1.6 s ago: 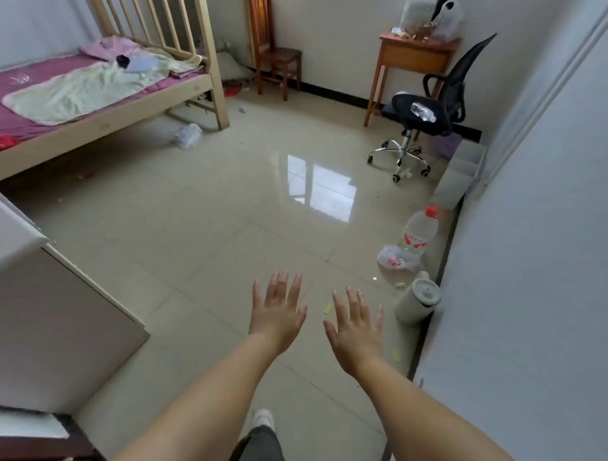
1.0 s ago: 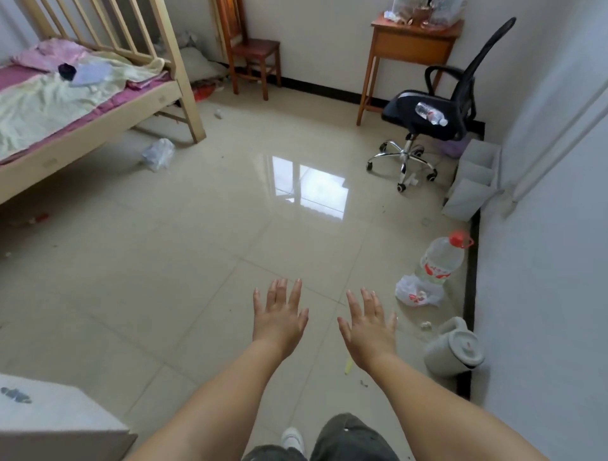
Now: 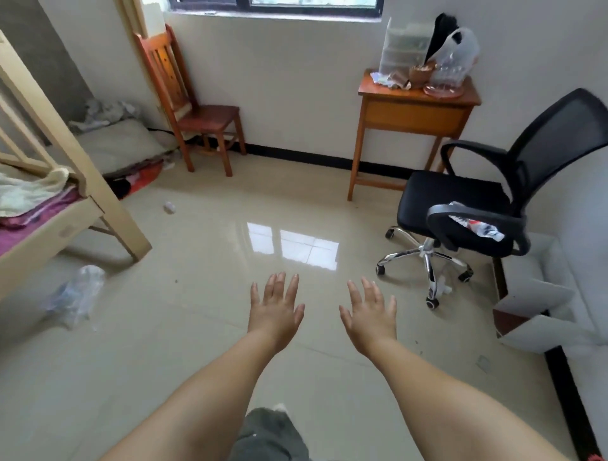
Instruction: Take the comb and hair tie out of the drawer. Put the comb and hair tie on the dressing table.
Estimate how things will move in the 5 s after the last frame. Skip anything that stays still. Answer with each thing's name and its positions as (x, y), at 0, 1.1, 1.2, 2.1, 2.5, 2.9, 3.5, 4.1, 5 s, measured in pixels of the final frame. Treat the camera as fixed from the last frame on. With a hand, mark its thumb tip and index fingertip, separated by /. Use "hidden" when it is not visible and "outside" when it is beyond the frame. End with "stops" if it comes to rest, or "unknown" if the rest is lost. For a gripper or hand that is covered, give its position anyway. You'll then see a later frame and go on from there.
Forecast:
teal wide-tooth comb: hidden hidden hidden hidden (404, 45) (401, 44) (400, 54) (404, 42) (281, 101)
beige scrunchie hair tie: hidden hidden hidden hidden (391, 52) hidden hidden (392, 34) (292, 118)
left hand: (300, 301)/(292, 271) (355, 102)/(354, 95) (357, 90)/(356, 83) (388, 34)/(390, 36) (389, 33)/(390, 34) (392, 49)/(392, 49) (391, 51)/(392, 50) (389, 31)/(390, 31) (290, 118)/(290, 115)
right hand: (343, 304)/(351, 279) (380, 107)/(387, 103) (383, 94)/(390, 92) (404, 54)/(404, 48) (404, 60)/(403, 55) (413, 39)/(410, 41) (407, 52)/(410, 51) (411, 39)/(410, 40) (297, 99)/(293, 101)

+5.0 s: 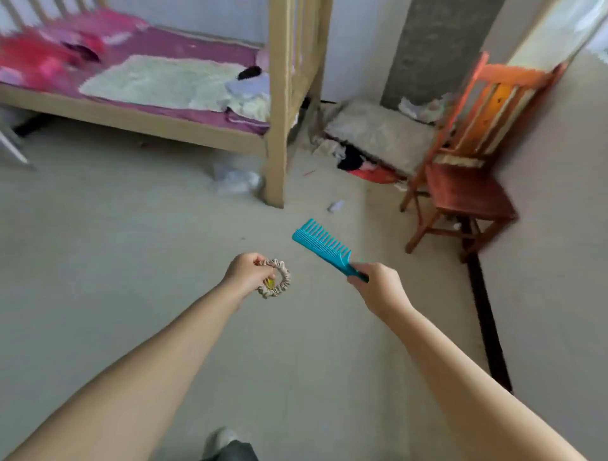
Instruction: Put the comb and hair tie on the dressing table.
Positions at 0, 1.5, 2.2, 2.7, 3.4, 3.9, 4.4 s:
teal wide-tooth comb: (329, 250) outside outside outside outside outside hidden
beige scrunchie hair tie: (274, 278) outside outside outside outside outside hidden
left hand: (271, 274)/(272, 272) outside outside outside outside outside outside
right hand: (349, 279)/(346, 273) outside outside outside outside outside outside

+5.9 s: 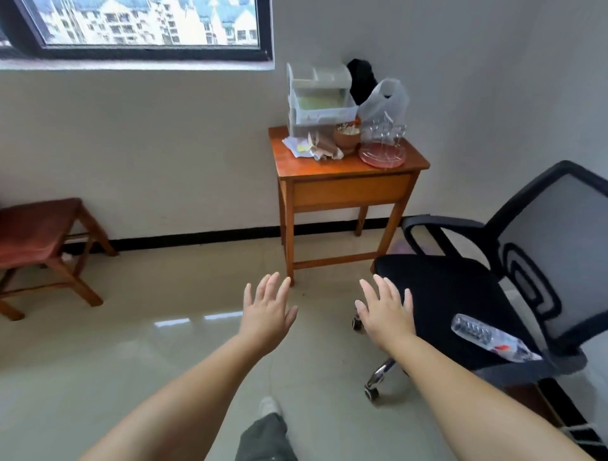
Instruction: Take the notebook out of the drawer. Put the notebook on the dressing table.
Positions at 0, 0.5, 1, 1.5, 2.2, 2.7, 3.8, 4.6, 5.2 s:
translucent plastic drawer: (323, 106) (323, 106) (323, 106) (325, 105) (319, 96) (332, 89) hidden hidden hidden
green cartoon notebook: (320, 101) (320, 101) (318, 112) (323, 108) (330, 113) (295, 119) outside hidden hidden
left hand: (295, 303)/(286, 274) (302, 148)/(296, 134) (307, 117)/(297, 114) (305, 116)/(298, 117) (298, 101)/(291, 105) (280, 128)/(282, 128) outside unknown
right hand: (359, 299)/(363, 278) (343, 142)/(347, 136) (337, 104)/(340, 104) (339, 96)/(340, 106) (338, 96)/(333, 99) (308, 95)/(304, 97) outside unknown

